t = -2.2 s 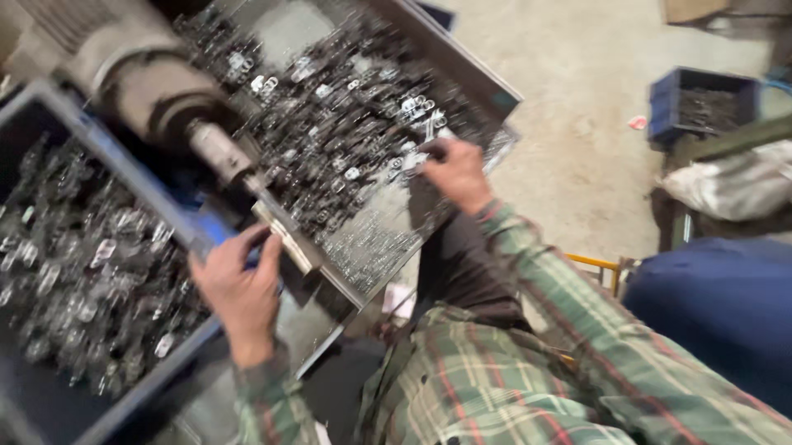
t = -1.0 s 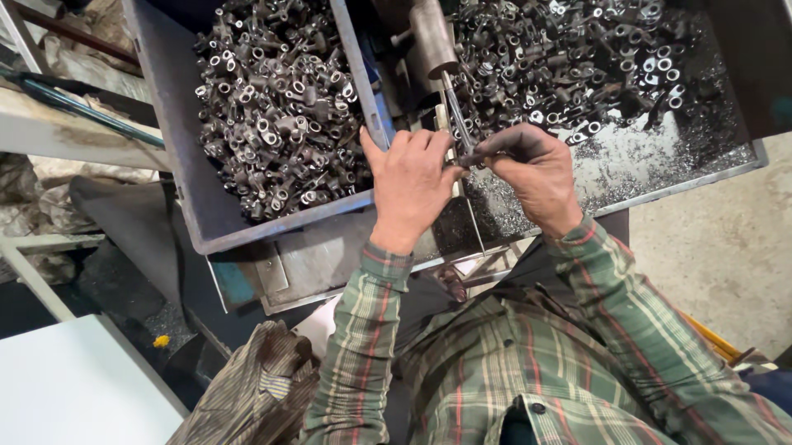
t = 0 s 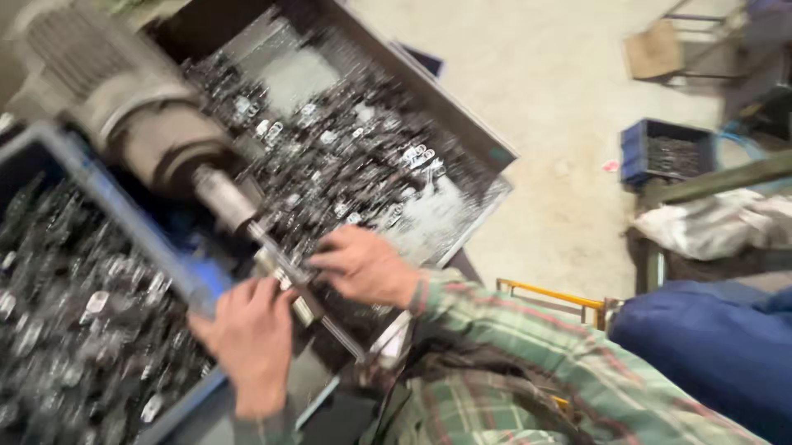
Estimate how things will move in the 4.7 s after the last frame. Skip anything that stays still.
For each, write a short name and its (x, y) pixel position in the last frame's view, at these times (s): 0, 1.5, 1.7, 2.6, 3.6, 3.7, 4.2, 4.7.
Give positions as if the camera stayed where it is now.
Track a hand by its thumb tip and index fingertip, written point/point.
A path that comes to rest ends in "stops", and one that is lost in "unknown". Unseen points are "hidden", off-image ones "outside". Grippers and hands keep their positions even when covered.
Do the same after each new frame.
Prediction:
small dark metal rocker arm: (299, 276) (261, 293) hidden hidden hidden hidden hidden hidden
small dark metal rocker arm: hidden hidden hidden (332, 291) (297, 275) (292, 267) (296, 285) hidden
left hand: (289, 292)/(273, 280) (266, 310)/(256, 302) (125, 358)/(169, 318) (332, 305)/(292, 284) (284, 288)/(269, 272) (272, 280)/(262, 269) (289, 298)/(285, 295) (219, 315)/(214, 303)
right hand: (328, 276)/(311, 265) (353, 277)/(349, 263) (376, 166)/(379, 134) (354, 285)/(331, 278) (315, 259)/(300, 246) (305, 249)/(290, 239) (310, 276)/(298, 255) (385, 234)/(383, 217)

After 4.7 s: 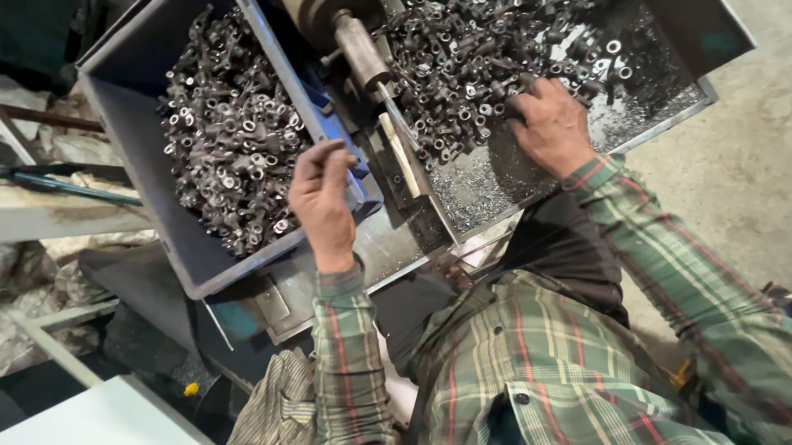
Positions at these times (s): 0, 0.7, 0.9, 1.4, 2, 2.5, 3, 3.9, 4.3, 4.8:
small dark metal rocker arm: (514, 109) (422, 154) (420, 150) (416, 140) (411, 131) (412, 139) hidden hidden hidden hidden
left hand: (340, 155)/(337, 144) (424, 166)/(396, 151) (418, 163)/(396, 147) (411, 150)/(388, 135) (407, 148)/(396, 132) (409, 150)/(398, 140) (275, 167)/(291, 143) (438, 177)/(405, 148) (430, 170)/(399, 145) (429, 163)/(402, 137)
right hand: (510, 124)/(514, 103) (434, 147)/(434, 139) (435, 143)/(431, 133) (432, 134)/(428, 123) (425, 130)/(421, 116) (425, 132)/(423, 118) (502, 100)/(506, 71) (445, 129)/(448, 128) (429, 122)/(436, 113) (443, 142)/(440, 121)

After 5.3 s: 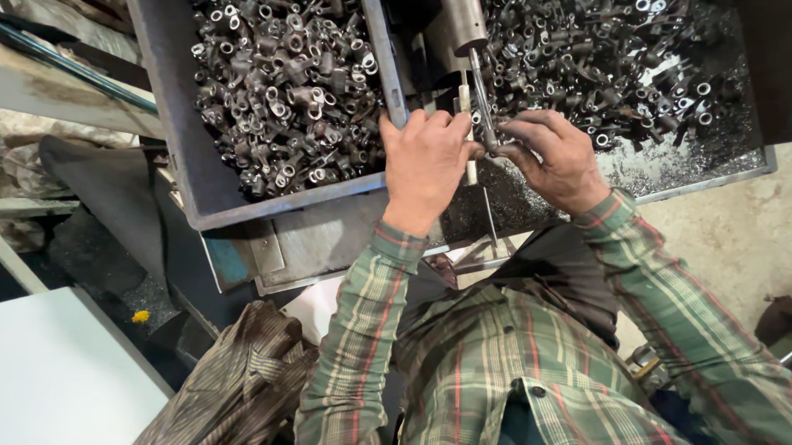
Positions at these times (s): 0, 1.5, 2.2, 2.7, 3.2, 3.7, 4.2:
small dark metal rocker arm: (491, 148) (471, 131) hidden hidden hidden hidden hidden
small dark metal rocker arm: hidden hidden (591, 146) (503, 163) (487, 139) (482, 128) (479, 114)
left hand: (478, 146)/(461, 132) (459, 147)/(457, 124) (388, 109)/(392, 94) (496, 183)/(468, 136) (483, 150)/(469, 131) (469, 132)/(463, 109) (466, 129)/(461, 112)
right hand: (500, 150)/(506, 125) (485, 129)/(487, 116) (593, 164)/(606, 139) (529, 160)/(522, 146) (507, 126)/(506, 120) (508, 97)/(493, 123) (502, 88)/(486, 112)

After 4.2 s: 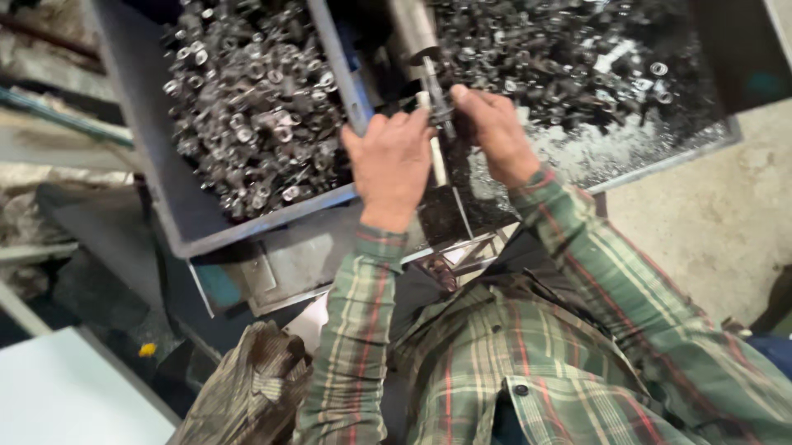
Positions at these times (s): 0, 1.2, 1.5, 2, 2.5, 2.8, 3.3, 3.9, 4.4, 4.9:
small dark metal rocker arm: hidden (463, 148) (456, 141) (455, 131) (450, 124) (447, 121) (444, 127) (452, 164) hidden hidden
small dark metal rocker arm: hidden hidden hidden hidden hidden hidden hidden hidden (600, 101) (462, 147)
left hand: (431, 131)/(423, 116) (462, 171)/(430, 128) (448, 157)/(437, 140) (444, 147)/(430, 117) (428, 145)/(432, 120) (430, 144)/(432, 121) (436, 143)/(430, 128) (437, 174)/(435, 162) (414, 142)/(397, 117) (454, 162)/(440, 143)
right hand: (461, 89)/(450, 113) (487, 139)/(483, 128) (478, 132)/(476, 120) (473, 125)/(471, 114) (472, 107)/(455, 131) (472, 105)/(458, 130) (463, 109)/(456, 132) (484, 159)/(470, 173) (599, 110)/(605, 105) (483, 142)/(482, 136)

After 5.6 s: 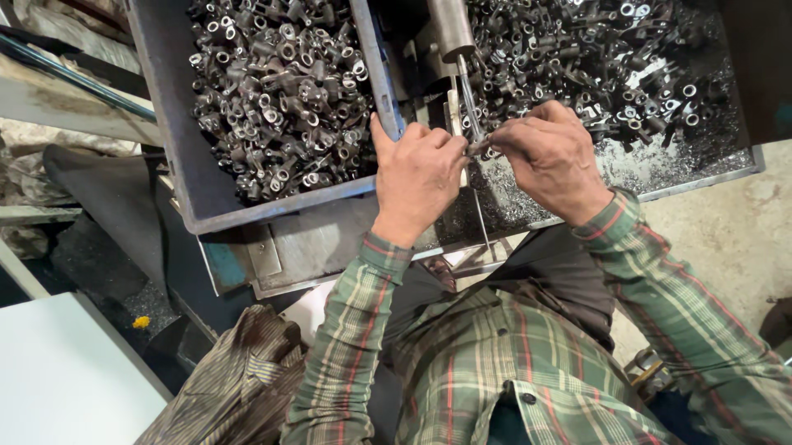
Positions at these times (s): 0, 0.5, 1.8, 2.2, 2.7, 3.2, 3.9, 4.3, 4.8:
small dark metal rocker arm: hidden hidden hidden hidden (492, 149) (480, 131) (476, 111) (488, 142) hidden
heap of small metal parts: (281, 96) (281, 96) (281, 96) (281, 96) (281, 96) (281, 96) (281, 96) (281, 96) (267, 66)
left hand: (466, 161)/(460, 148) (456, 142)/(454, 123) (456, 162)/(457, 152) (358, 119)/(366, 103) (482, 164)/(469, 142) (463, 141)/(460, 139) (459, 128)/(459, 126) (462, 155)/(465, 153) (351, 139)/(278, 110)
right hand: (500, 144)/(494, 137) (497, 124)/(494, 119) (493, 138)/(486, 152) (553, 121)/(587, 103) (518, 143)/(507, 129) (496, 120)/(491, 124) (487, 82)/(474, 119) (494, 121)/(490, 154) (352, 133)/(349, 55)

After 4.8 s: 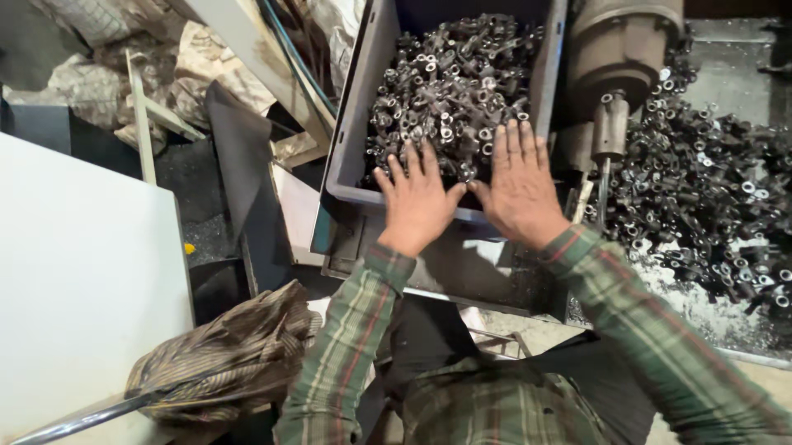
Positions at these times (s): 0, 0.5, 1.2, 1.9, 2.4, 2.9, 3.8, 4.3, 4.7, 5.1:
small dark metal rocker arm: hidden hidden hidden hidden hidden hidden hidden (659, 236) (592, 263) (594, 248)
heap of small metal parts: (452, 105) (444, 100) (448, 104) (448, 95) (446, 105) (450, 104) (466, 119) stops
left hand: (466, 187)/(422, 139) (438, 165)/(420, 88) (433, 114)/(425, 50) (437, 60)/outside (410, 74)/(396, 23) (383, 141)/(381, 122) (513, 234)/(506, 207) (556, 242)/(551, 207) (574, 278)/(575, 254) (579, 251)/(582, 241)
right hand: (472, 183)/(504, 125) (437, 138)/(496, 94) (439, 50)/(471, 27) outside (384, 47)/(395, 14) (392, 134)/(408, 107) (663, 242)/(683, 231) (672, 249)/(679, 237) (612, 272)/(611, 257) (621, 253)/(617, 237)

